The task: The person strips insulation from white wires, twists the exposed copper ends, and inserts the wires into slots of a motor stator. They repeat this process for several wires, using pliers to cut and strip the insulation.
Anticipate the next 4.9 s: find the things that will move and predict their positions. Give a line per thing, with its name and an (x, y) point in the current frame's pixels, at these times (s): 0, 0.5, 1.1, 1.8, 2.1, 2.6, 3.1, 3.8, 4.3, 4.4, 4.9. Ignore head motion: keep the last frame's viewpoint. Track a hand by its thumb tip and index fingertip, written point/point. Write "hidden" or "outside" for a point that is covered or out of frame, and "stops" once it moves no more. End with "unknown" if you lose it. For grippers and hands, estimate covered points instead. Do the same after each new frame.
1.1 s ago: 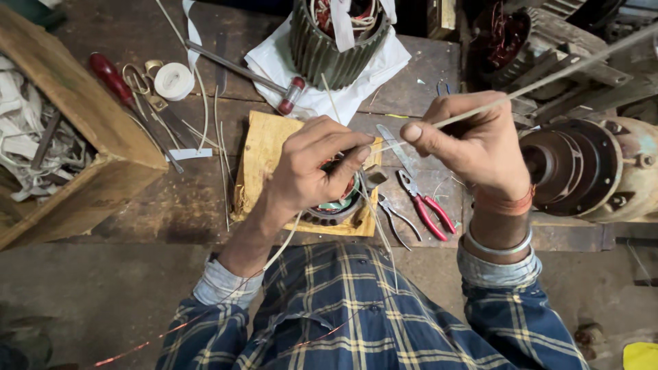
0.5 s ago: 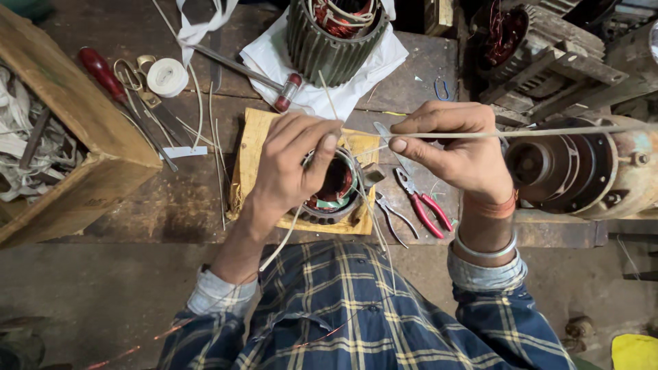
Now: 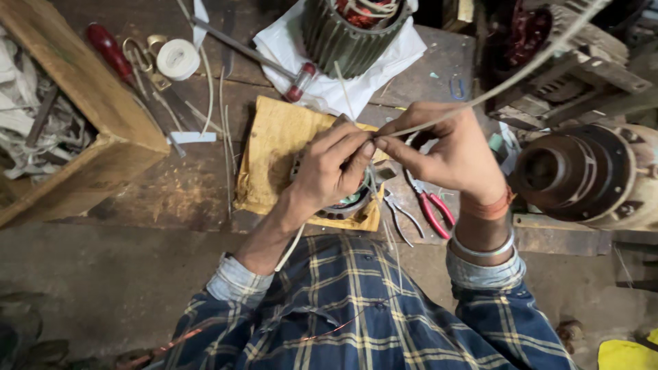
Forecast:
long white insulation sleeve: (504, 87) (464, 151) (458, 87) (435, 132) (449, 143) hidden hidden (232, 146) stops
long white insulation sleeve: hidden hidden hidden hidden hidden hidden hidden (396, 169) (514, 289) (524, 302) (491, 249)
left hand: (371, 144)/(370, 137) (356, 143)/(353, 138) (339, 154)/(339, 149) (333, 162)/(333, 146) (354, 167)/(350, 137) (360, 147)/(361, 134) (327, 147)/(327, 133) (288, 197)/(280, 194) (380, 225)/(382, 221) (373, 213)/(377, 205) (369, 194)/(374, 182)
right hand: (387, 145)/(389, 137) (368, 150)/(365, 139) (350, 154)/(350, 147) (367, 153)/(373, 132) (634, 147)/(602, 141) (556, 104)/(540, 105) (504, 82)/(497, 85) (409, 231)/(405, 229) (454, 247)/(453, 243) (441, 241)/(437, 235) (399, 208)/(392, 200)

